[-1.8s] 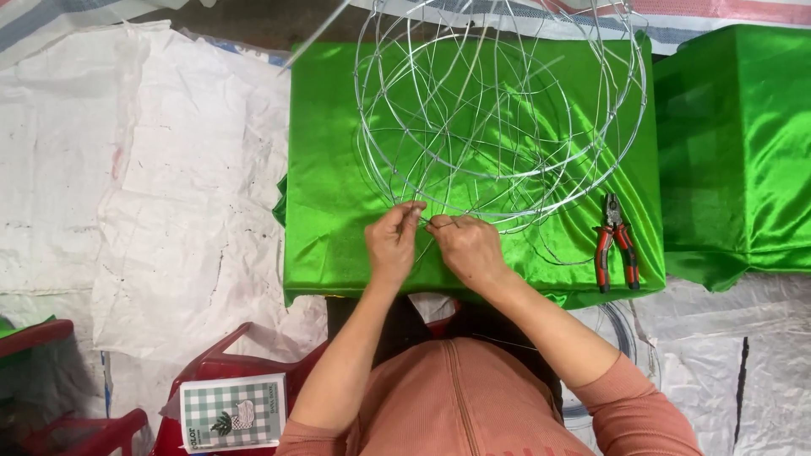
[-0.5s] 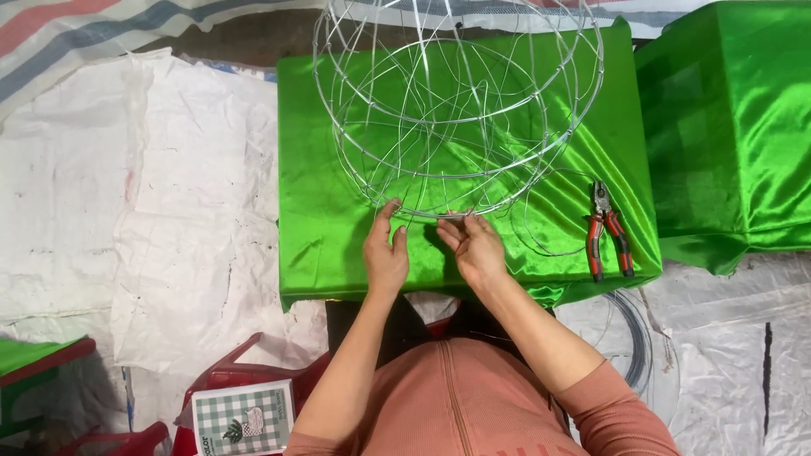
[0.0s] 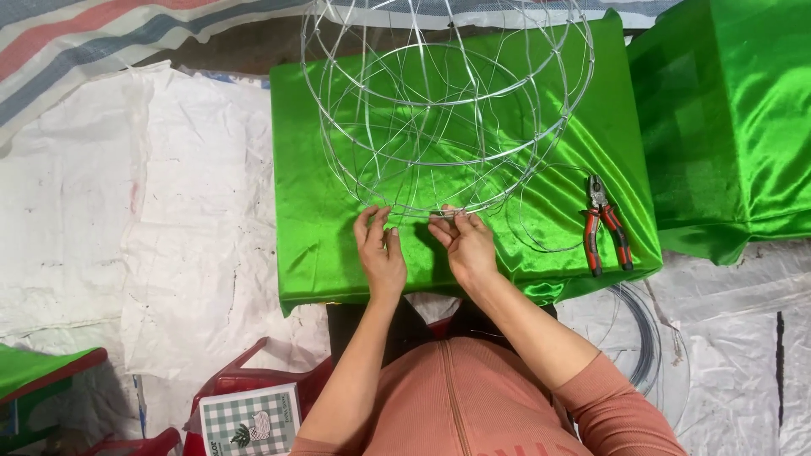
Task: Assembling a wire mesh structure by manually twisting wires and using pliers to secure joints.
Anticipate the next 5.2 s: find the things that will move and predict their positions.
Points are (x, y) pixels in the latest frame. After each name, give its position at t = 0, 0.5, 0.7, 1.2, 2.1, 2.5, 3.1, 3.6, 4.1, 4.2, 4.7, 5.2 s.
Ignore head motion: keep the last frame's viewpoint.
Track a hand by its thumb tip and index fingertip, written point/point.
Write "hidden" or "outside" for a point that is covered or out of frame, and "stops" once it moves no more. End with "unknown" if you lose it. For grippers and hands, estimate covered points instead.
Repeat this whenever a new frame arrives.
round wire mesh cage: (444, 101) (454, 103) (446, 103) (432, 112) (437, 121) (437, 122) (426, 130) (449, 146) (452, 152) (455, 154) (446, 153) (454, 150)
left hand: (390, 231)/(389, 208) (394, 226)/(401, 209) (382, 224)/(380, 210) (370, 223)/(371, 216) (394, 241)/(393, 224) (398, 238)/(401, 229) (404, 238)/(405, 228) (395, 262)/(402, 248) (378, 249)/(372, 231) (378, 248)/(368, 231) (379, 238)/(377, 220) (381, 243)/(386, 222)
right hand: (461, 211)/(456, 211) (460, 210)/(455, 209) (461, 210)/(456, 209) (445, 221)/(439, 217) (457, 221)/(454, 221) (451, 227)/(445, 224) (448, 254)/(443, 248) (462, 265)/(458, 248) (442, 290)/(437, 275) (435, 292)/(429, 281) (402, 257)/(410, 253) (406, 248)/(414, 244)

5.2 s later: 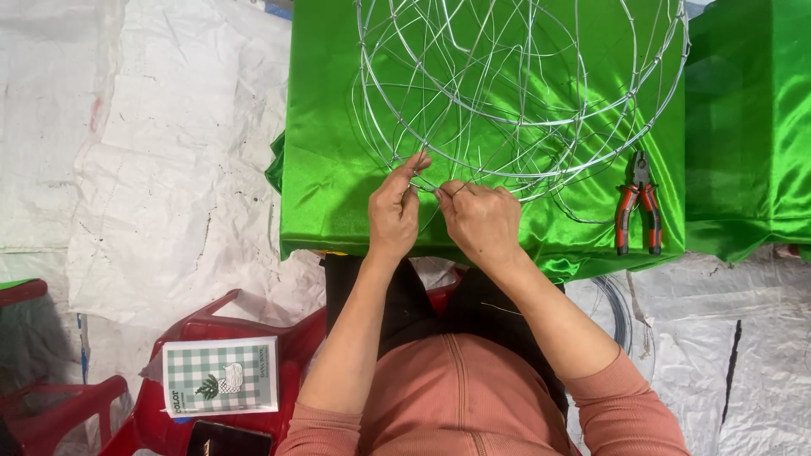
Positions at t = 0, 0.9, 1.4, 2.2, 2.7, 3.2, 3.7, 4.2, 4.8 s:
round wire mesh cage: (517, 86) (528, 77) (533, 71) (531, 77) (522, 81) (520, 83) (505, 90) (479, 88) (480, 78)
left hand: (413, 184)/(425, 159) (394, 190)/(401, 164) (391, 186)/(389, 164) (410, 203)/(396, 175) (438, 209)/(430, 181) (430, 210)/(416, 174) (423, 199)/(425, 177) (460, 218)/(457, 209) (468, 198)/(473, 201)
right hand: (438, 195)/(446, 192) (475, 169)/(479, 179) (492, 172)/(493, 177) (484, 177)/(480, 180) (466, 196)/(463, 197) (462, 201)/(462, 196) (508, 252)/(505, 240) (488, 271)/(481, 265) (493, 251)/(487, 240)

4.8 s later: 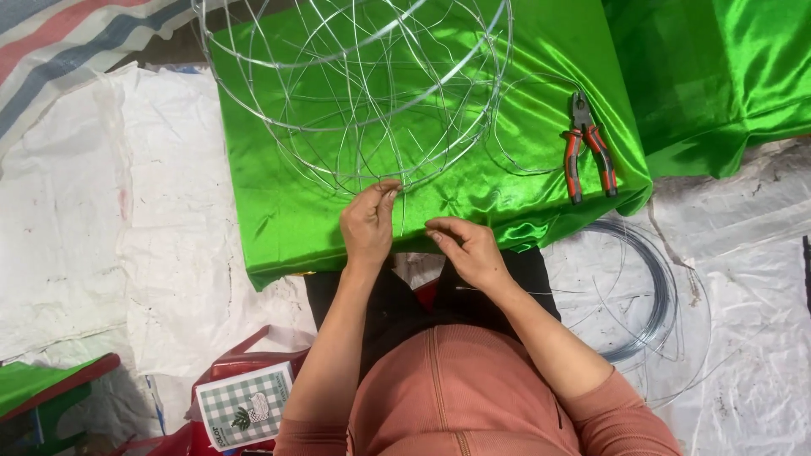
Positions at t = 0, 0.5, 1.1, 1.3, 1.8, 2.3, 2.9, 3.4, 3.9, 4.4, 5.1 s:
round wire mesh cage: (361, 76) (362, 69) (351, 71) (352, 71) (358, 71) (356, 74) (353, 74) (341, 76) (337, 77) (335, 80) (352, 79)
left hand: (393, 189)/(401, 191) (389, 175)/(398, 174) (396, 189)/(397, 171) (394, 184)/(395, 167) (388, 179)/(391, 168) (391, 184)/(398, 176) (384, 189)/(398, 176) (395, 193)/(398, 175) (400, 192)/(402, 181) (408, 191)/(409, 187) (409, 194)/(414, 191)
right hand: (434, 233)/(425, 225) (428, 204)/(422, 191) (418, 183)/(415, 165) (419, 184)/(415, 167) (412, 182)/(409, 162) (408, 170)/(409, 156) (410, 168)/(405, 158) (408, 153)/(393, 159) (393, 160)/(385, 163) (399, 167)/(403, 168) (414, 185)/(421, 150)

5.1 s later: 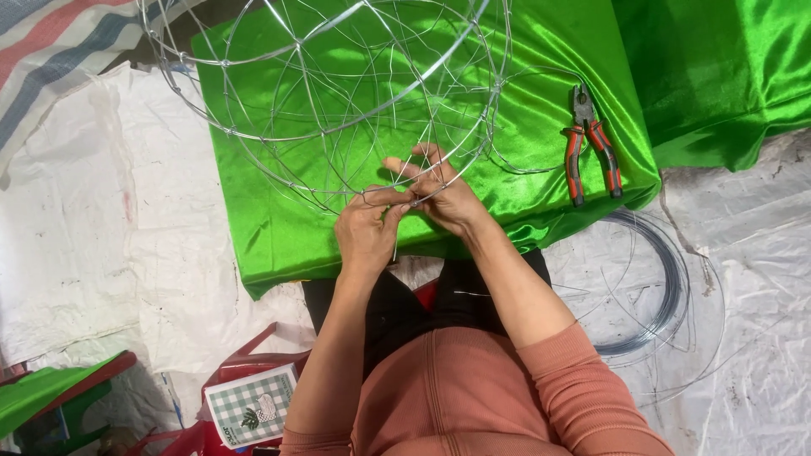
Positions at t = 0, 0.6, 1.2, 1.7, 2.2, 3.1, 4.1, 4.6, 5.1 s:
round wire mesh cage: (340, 84) (362, 84) (348, 79) (323, 87) (331, 81) (337, 97) (339, 97) (345, 95) (329, 94)
left hand: (405, 203)/(409, 200) (401, 202)/(406, 194) (390, 188)/(398, 187) (399, 198)/(406, 192) (395, 186)/(399, 195) (400, 192)/(401, 196) (402, 188)/(404, 188) (408, 194)/(417, 198) (397, 200)/(404, 180)
right hand: (412, 190)/(417, 153) (412, 204)/(410, 197) (423, 183)/(413, 185) (425, 175)/(413, 191) (411, 185)/(415, 185) (422, 201)/(427, 197) (413, 196)/(413, 211) (421, 170)/(412, 185) (422, 190)/(415, 199)

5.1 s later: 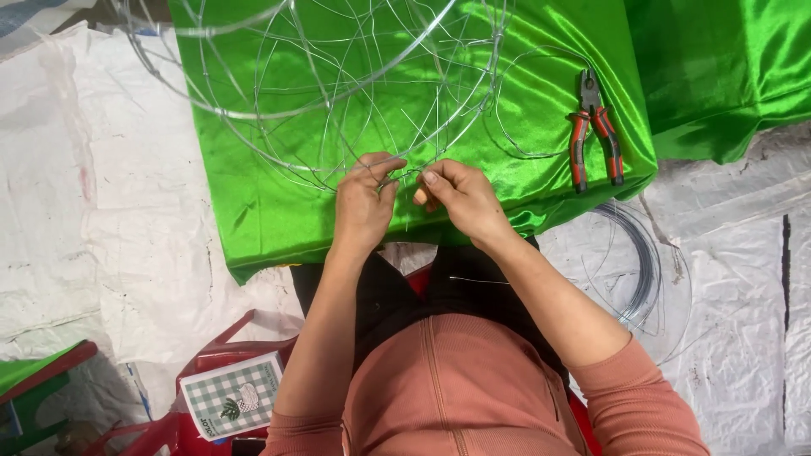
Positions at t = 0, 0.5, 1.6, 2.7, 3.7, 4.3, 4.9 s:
round wire mesh cage: (329, 66) (342, 50) outside outside outside outside outside
red and black pliers: (593, 123) (593, 123) (593, 123) (593, 118) (442, 250) (385, 182) (380, 180)
left hand: (397, 184)/(406, 163) (392, 153)/(393, 157) (358, 128)/(369, 117) (346, 76)/(363, 75) (337, 69)/(344, 75) (328, 63)/(344, 74) (328, 58)/(343, 71)
right hand: (424, 174)/(417, 183) (409, 179)/(403, 153) (422, 103)/(403, 104) (570, 143)/(590, 138) (471, 291)/(455, 276) (392, 246)/(383, 214) (373, 235)/(371, 208)

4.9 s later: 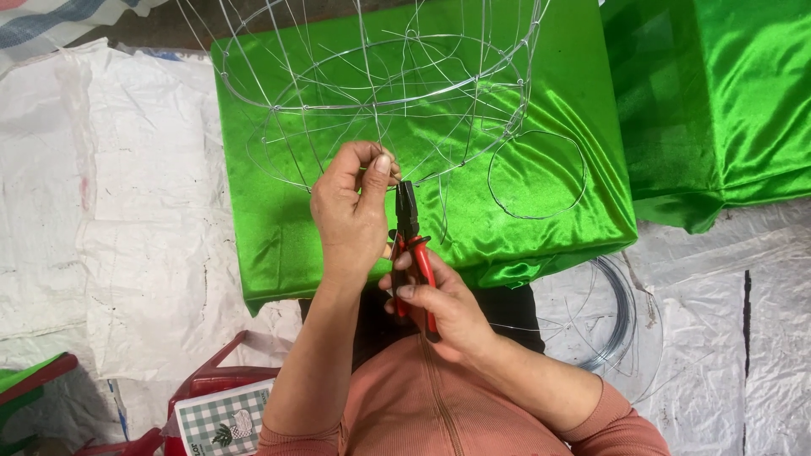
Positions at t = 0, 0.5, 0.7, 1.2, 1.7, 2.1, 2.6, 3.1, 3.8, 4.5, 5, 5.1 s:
round wire mesh cage: (374, 79) (370, 77) (367, 75) (368, 69) (375, 74) (383, 80) (405, 80) (395, 90) (394, 73) (378, 76) (370, 86) (373, 91)
red and black pliers: (411, 251) (411, 246) (408, 250) (427, 255) (541, 208) (520, 196) (528, 199) (537, 202) stops
left hand: (380, 154)/(390, 163) (379, 145)/(392, 159) (378, 142)/(394, 154) (400, 173)/(414, 167) (406, 173)/(419, 166) (416, 177)/(430, 175) (422, 186)/(437, 198) (422, 203)/(429, 205) (412, 176)/(423, 173) (435, 205)/(419, 181) (427, 203)/(423, 206) (424, 209)/(425, 213)
right hand: (398, 293)/(395, 267) (390, 284)/(398, 274) (389, 289)/(396, 280) (416, 298)/(413, 272) (527, 238)/(542, 224) (510, 202)/(516, 190) (420, 163)/(404, 147) (417, 175)/(407, 156) (442, 250)/(427, 244) (486, 222)/(463, 210) (475, 206)/(470, 201) (470, 196)/(464, 198)

